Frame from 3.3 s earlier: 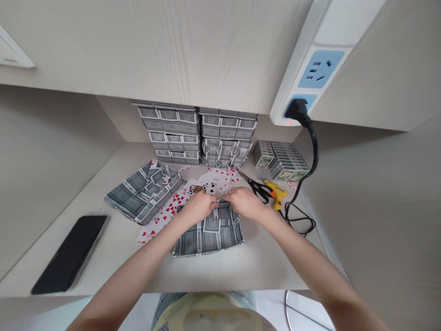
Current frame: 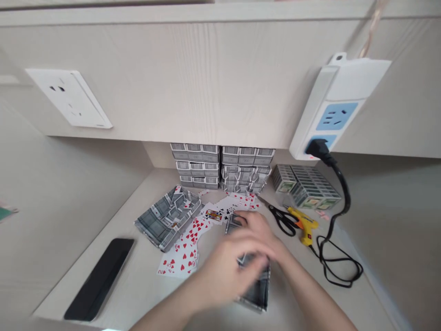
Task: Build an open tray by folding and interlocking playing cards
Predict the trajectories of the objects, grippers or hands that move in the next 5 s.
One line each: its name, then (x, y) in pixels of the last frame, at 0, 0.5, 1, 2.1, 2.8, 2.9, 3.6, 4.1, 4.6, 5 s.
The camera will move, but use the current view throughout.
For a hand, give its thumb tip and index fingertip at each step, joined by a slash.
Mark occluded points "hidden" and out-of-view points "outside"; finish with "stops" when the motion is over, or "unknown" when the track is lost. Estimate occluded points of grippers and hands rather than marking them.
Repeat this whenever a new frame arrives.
grey playing-card tray: (249, 267) (247, 264) (250, 262) (251, 262) (252, 261) (253, 262) (255, 271) (245, 241) (246, 218) (246, 219)
right hand: (238, 219)/(234, 219) (241, 217)/(235, 218) (244, 217)/(240, 219) (244, 217)/(238, 217) (244, 217)/(238, 218) (243, 217)/(238, 218) (244, 215)/(236, 214) (246, 231)/(243, 226) (244, 242)/(245, 227) (254, 248)/(252, 242)

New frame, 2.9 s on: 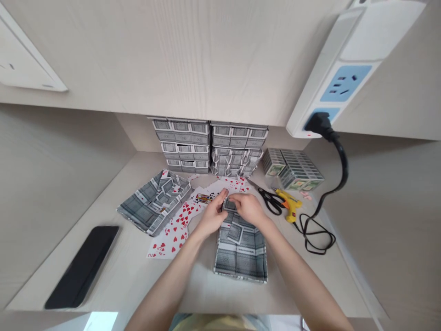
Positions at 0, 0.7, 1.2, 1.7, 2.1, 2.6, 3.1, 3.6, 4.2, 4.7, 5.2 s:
grey playing-card tray: (241, 241) (245, 249) (236, 223) (237, 201) (236, 201) (232, 201) (235, 207) (234, 203) (237, 208) (240, 211) (240, 206)
left hand: (226, 213)/(228, 190) (227, 214)/(218, 189) (235, 221)/(217, 189) (244, 231)/(231, 201) (232, 237)/(234, 227) (220, 233)/(221, 231) (221, 241)/(220, 241) (226, 240)/(225, 232) (220, 245)/(223, 256) (225, 243)/(223, 256) (228, 234)/(231, 232)
right hand: (233, 200)/(227, 201) (235, 198)/(226, 197) (237, 213)/(233, 208) (235, 224)/(235, 209) (244, 228)/(242, 223) (239, 233)/(232, 230) (241, 233)/(231, 234) (238, 230)/(232, 229) (244, 231)/(234, 237) (245, 232)/(234, 238) (246, 228)/(240, 230)

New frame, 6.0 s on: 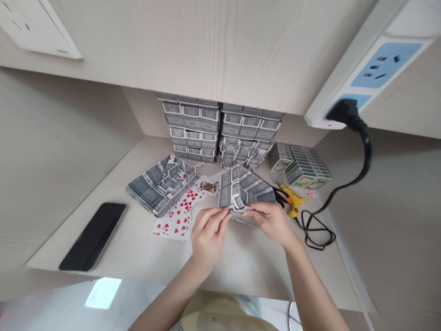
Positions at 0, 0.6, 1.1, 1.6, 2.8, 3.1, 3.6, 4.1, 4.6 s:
grey playing-card tray: (245, 191) (244, 191) (245, 191) (245, 190) (230, 198) (229, 197) (227, 199) stops
left hand: (227, 219)/(230, 212) (227, 218)/(230, 212) (228, 218)/(232, 213) (227, 212)/(230, 208) (238, 209)/(235, 197) (238, 213)/(235, 202) (236, 219)/(233, 207) (249, 214)/(253, 202) (248, 214)/(250, 200)
right hand: (247, 212)/(243, 213) (244, 211)/(241, 213) (246, 212)/(242, 213) (246, 210)/(241, 212) (245, 214)/(240, 208) (260, 206)/(253, 212) (258, 208)/(258, 219) (254, 204)/(256, 212) (256, 208)/(259, 218)

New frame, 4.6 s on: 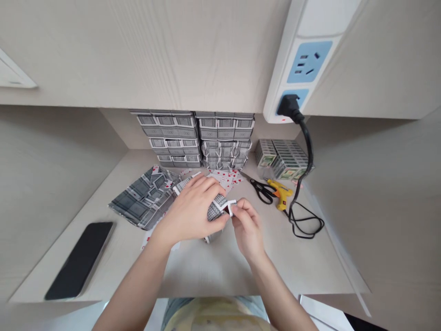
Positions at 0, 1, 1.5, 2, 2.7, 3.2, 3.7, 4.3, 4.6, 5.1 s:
grey playing-card tray: (204, 204) (204, 204) (205, 204) (205, 204) (207, 204) (205, 204) (206, 203) (205, 202) (205, 202) (222, 215)
left hand: (225, 215)/(227, 201) (226, 219)/(228, 201) (225, 222)/(230, 200) (225, 221)/(226, 202) (226, 222)/(226, 206) (225, 221)/(224, 206) (226, 220)/(225, 206) (224, 214)/(224, 207) (225, 217)/(224, 211) (201, 240)/(209, 227)
right hand: (235, 207)/(239, 218) (233, 211)/(240, 219) (232, 213)/(238, 217) (231, 212)/(232, 213) (232, 216)/(236, 214) (231, 212)/(236, 212) (229, 209)/(234, 211) (230, 210)/(230, 207) (228, 213)/(231, 212) (246, 200)/(246, 191)

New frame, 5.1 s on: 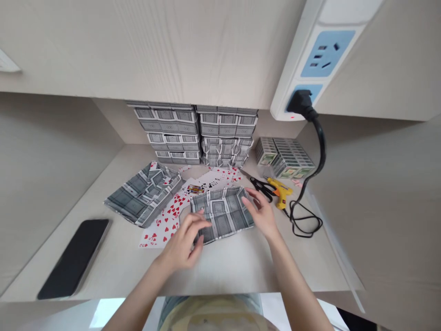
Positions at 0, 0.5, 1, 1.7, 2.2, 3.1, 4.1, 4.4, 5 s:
grey playing-card tray: (222, 214) (217, 220) (218, 218) (222, 219) (224, 217) (220, 218) (225, 218) (216, 207) (224, 214)
folded grey card pieces: hidden (205, 217) (210, 215) (133, 197) hidden hidden hidden hidden hidden
left hand: (200, 239)/(210, 227) (195, 222)/(193, 197) (194, 220)/(196, 199) (141, 193)/(135, 190) (199, 195)/(207, 195) (188, 192)/(202, 191) (198, 206)/(205, 197) (188, 203)/(192, 197) (205, 197)/(211, 187)
right hand: (246, 199)/(246, 190) (228, 214)/(219, 211) (218, 216)/(218, 218) (259, 188)/(253, 188) (247, 192)/(240, 187) (244, 195)/(237, 194) (264, 189)/(254, 186) (262, 191)/(258, 185) (248, 193)/(243, 185)

